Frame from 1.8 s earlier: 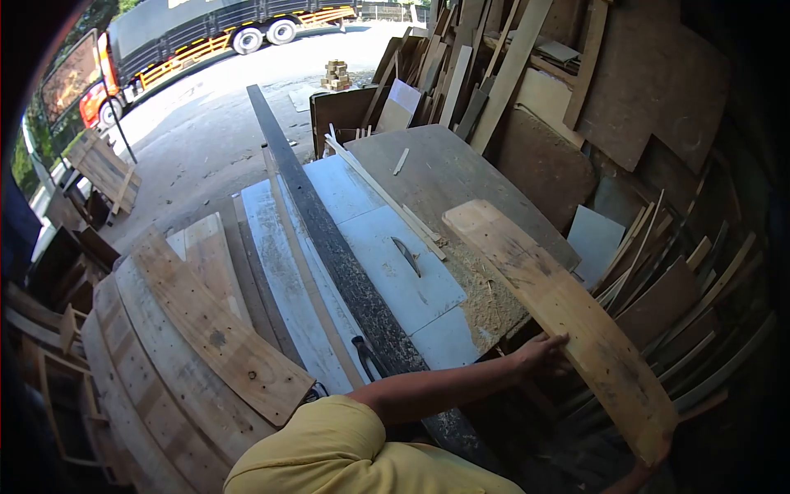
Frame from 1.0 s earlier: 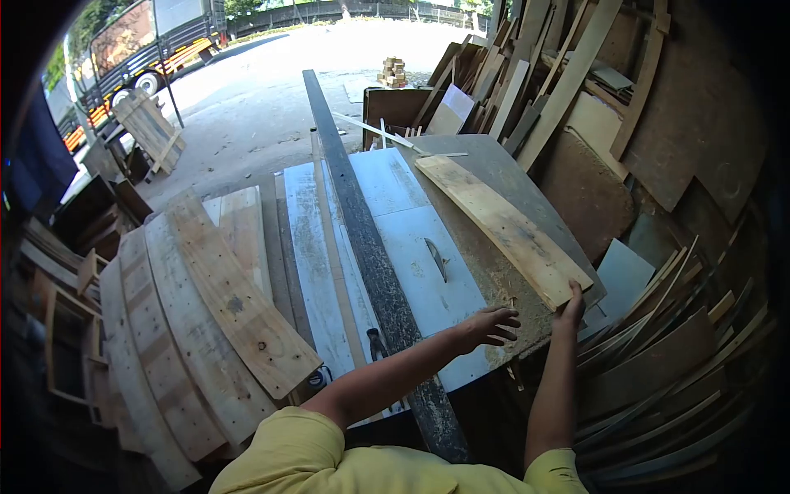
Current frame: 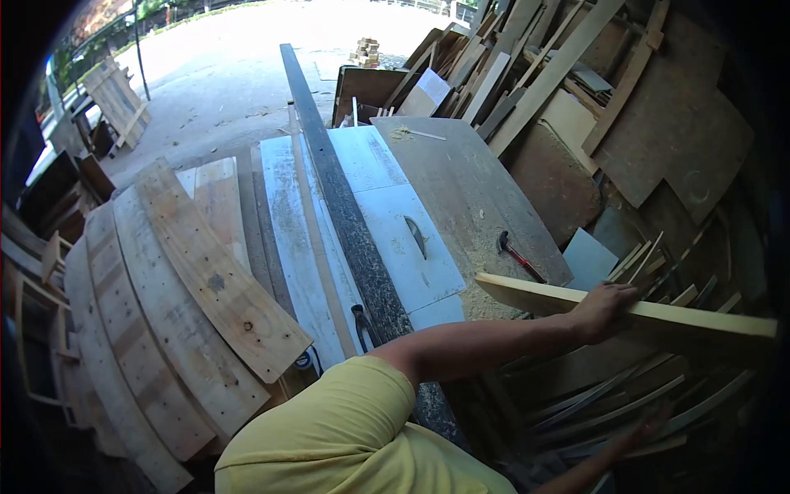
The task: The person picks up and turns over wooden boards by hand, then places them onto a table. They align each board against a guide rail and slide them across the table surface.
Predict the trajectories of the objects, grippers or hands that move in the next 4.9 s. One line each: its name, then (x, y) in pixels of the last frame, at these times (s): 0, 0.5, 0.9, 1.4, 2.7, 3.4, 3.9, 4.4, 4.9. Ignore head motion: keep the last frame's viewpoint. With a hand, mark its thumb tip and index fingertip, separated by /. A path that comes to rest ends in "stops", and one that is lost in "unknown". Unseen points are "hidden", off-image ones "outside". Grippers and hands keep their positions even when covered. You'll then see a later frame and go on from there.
dark-stained wooden board: (623, 321) (592, 257) (555, 327) (535, 352) (460, 375) (455, 373) (452, 362) (445, 346) (436, 325)
long thin wooden strip: (318, 235) (318, 235) (316, 242) (378, 262) hidden hidden hidden hidden hidden
left hand: (630, 327)/(631, 304) (485, 226)/(492, 240) (315, 244)/(306, 237) (389, 274)/(380, 274) (429, 310)/(415, 286) (416, 303)/(403, 279) (418, 303)/(403, 279) (417, 303)/(402, 279) (418, 303)/(408, 282)
right hand: (657, 411)/(672, 404) (599, 367)/(592, 370) (560, 420)/(558, 419) (555, 425)/(551, 437) (496, 405)/(495, 415) (492, 401)/(494, 413) (489, 395)/(491, 405) (483, 380)/(486, 394) (471, 355)/(475, 369)

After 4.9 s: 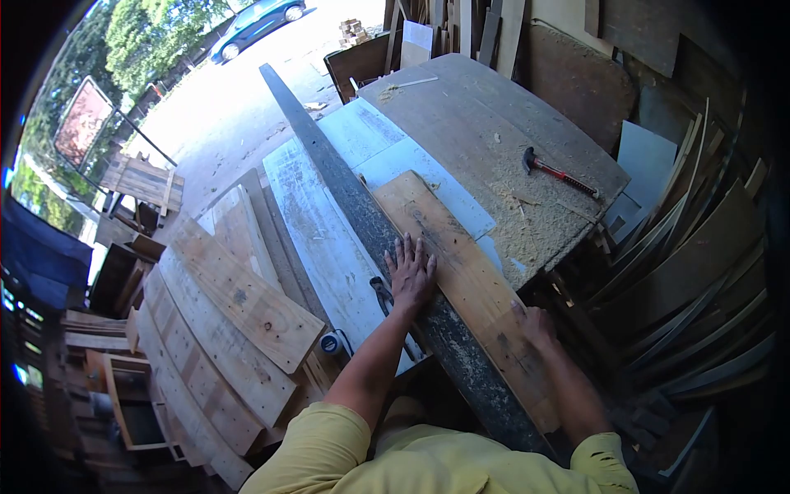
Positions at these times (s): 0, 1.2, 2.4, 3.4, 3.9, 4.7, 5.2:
dark-stained wooden board: (463, 278) (457, 268) (455, 259) (416, 218) (397, 196) (388, 180) (381, 175)
left hand: (433, 259)/(418, 239) (433, 260)/(417, 239) (430, 259)/(418, 240) (434, 258)/(419, 237) (433, 258)/(417, 237) (408, 205)/(397, 190) (397, 192)/(390, 180)
right hand: (514, 303)/(527, 319) (535, 328)/(542, 342) (525, 341)/(535, 325) (486, 290)/(493, 279) (459, 255)/(466, 246) (460, 284)/(463, 281) (444, 272)/(448, 272)

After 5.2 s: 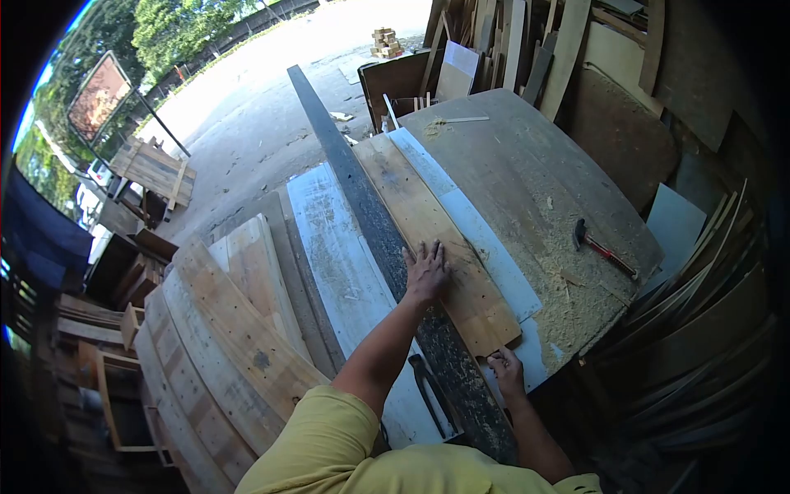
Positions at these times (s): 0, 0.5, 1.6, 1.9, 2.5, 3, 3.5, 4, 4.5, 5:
dark-stained wooden board: (432, 241) (429, 227) (402, 189) (398, 181) (409, 187) (462, 286) (443, 316) outside outside outside
long thin wooden strip: (422, 273) (422, 273) (422, 273) (418, 262) (389, 228) (391, 279) (391, 290) stops
right hand: (489, 359)/(491, 357) (472, 331)/(476, 332) (433, 271)/(438, 276) (436, 259)/(436, 260) (470, 252)/(468, 254) (541, 440)/(552, 417) (547, 481)/(556, 471) outside outside outside

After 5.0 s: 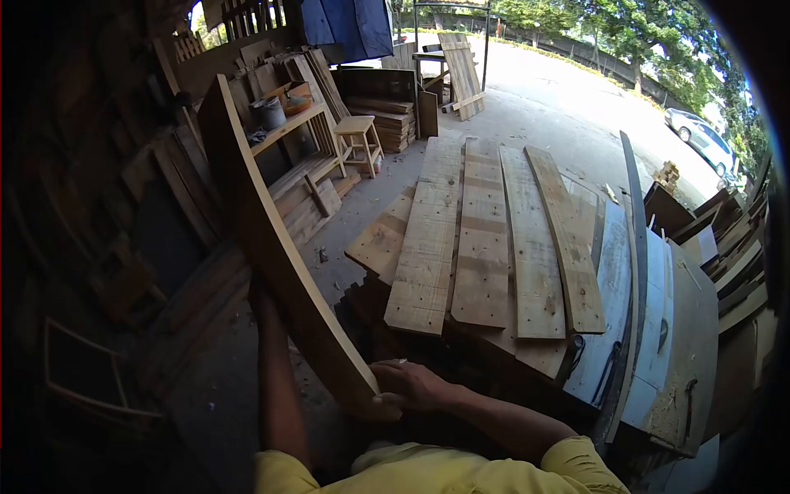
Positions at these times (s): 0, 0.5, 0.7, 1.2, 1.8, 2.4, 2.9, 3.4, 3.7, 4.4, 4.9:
dark-stained wooden board: (278, 266) (308, 258) (342, 250) (431, 222) stops
pale wooden board with nail holes: (428, 232) (437, 224) (464, 207) (501, 219) (500, 251) (512, 240) (519, 224) (517, 225) (504, 265) (563, 369) (619, 451)
left hand: (260, 265)/(272, 263) (282, 252)/(291, 259) (321, 236)/(326, 244) (413, 203)/(402, 208) (471, 286)/(466, 296) (442, 280)/(497, 289) (435, 254)/(505, 266) (440, 249)/(501, 261) (492, 342)/(501, 338) (551, 359)/(551, 373) (619, 462)/(608, 469)
right hand: (379, 399)/(374, 365) (397, 319)/(393, 290) (455, 294)/(473, 262) (522, 304)/(529, 304) (536, 355)/(533, 348) (590, 329)/(563, 319) (604, 313)/(570, 296) (609, 294)/(571, 302) (558, 317)/(535, 322) (623, 445)/(617, 462) outside

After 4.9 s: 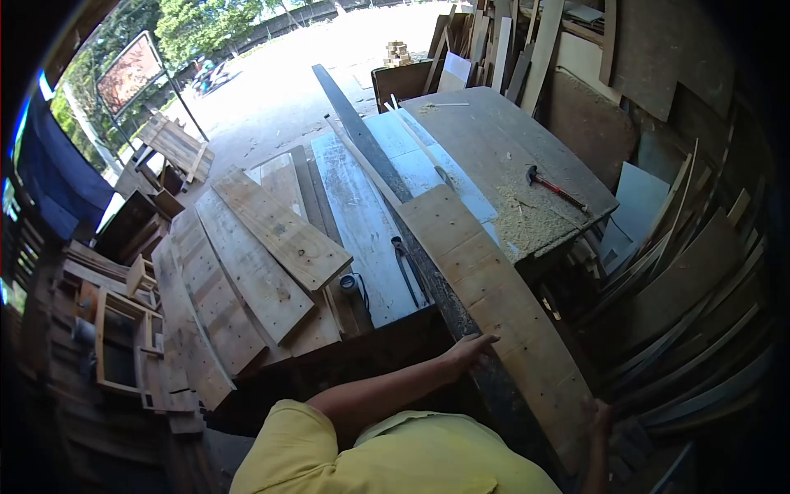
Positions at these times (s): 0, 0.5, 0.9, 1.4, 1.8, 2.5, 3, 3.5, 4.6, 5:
pale wooden board with nail holes: (500, 309) (516, 317) (506, 312) (499, 300) (494, 295) (486, 283) (471, 256) (456, 230) (446, 214) (429, 188)
left hand: (491, 334)/(493, 345) (520, 308)/(507, 301) (493, 287)/(488, 268) (486, 275)/(479, 255) (481, 266)/(473, 247) (473, 251)/(464, 233) (469, 244)/(455, 228) (464, 242)/(455, 224) (446, 232)/(444, 210) (432, 200)/(426, 183)
right hand: (584, 397)/(592, 412) (580, 390)/(583, 402) (568, 383)/(571, 395) (555, 373)/(566, 382) (546, 366)/(560, 373) (538, 351)/(551, 358) (519, 315)/(536, 324) (505, 287)/(521, 297) (525, 304)/(526, 300) (500, 265)/(503, 261)

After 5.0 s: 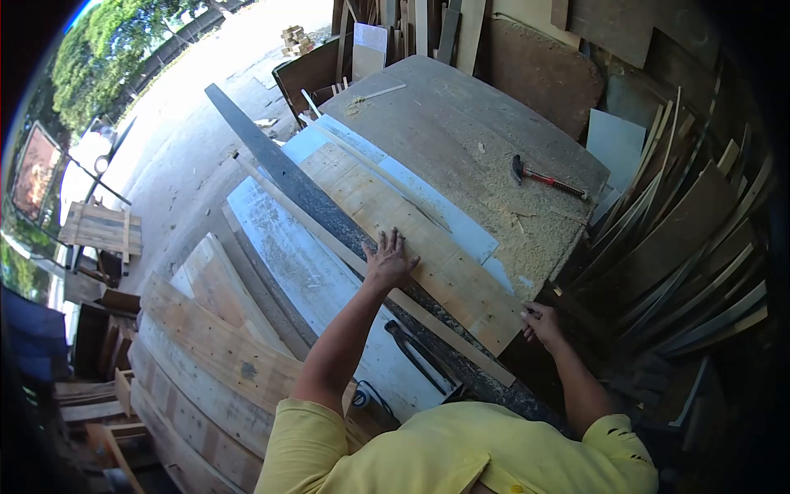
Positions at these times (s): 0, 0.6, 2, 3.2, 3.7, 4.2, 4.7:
pale wooden board with nail holes: (407, 241) (388, 216) (334, 168) (341, 207) (399, 250) (503, 268) (583, 329)
long thin wooden strip: (364, 268) (364, 268) (364, 268) (364, 268) (364, 268) (362, 252) (385, 269)
left hand: (418, 259)/(399, 233) (383, 220)/(365, 205) (336, 169)/(318, 163) (321, 184)/(327, 200) (392, 255)/(384, 244) (404, 276)/(380, 278) (425, 313)/(409, 313)
right hand: (522, 315)/(521, 304) (488, 287)/(490, 276) (367, 229)/(375, 233) (424, 281)/(426, 262) (501, 298)/(505, 278) (557, 315)/(546, 319) (622, 368)/(616, 366)

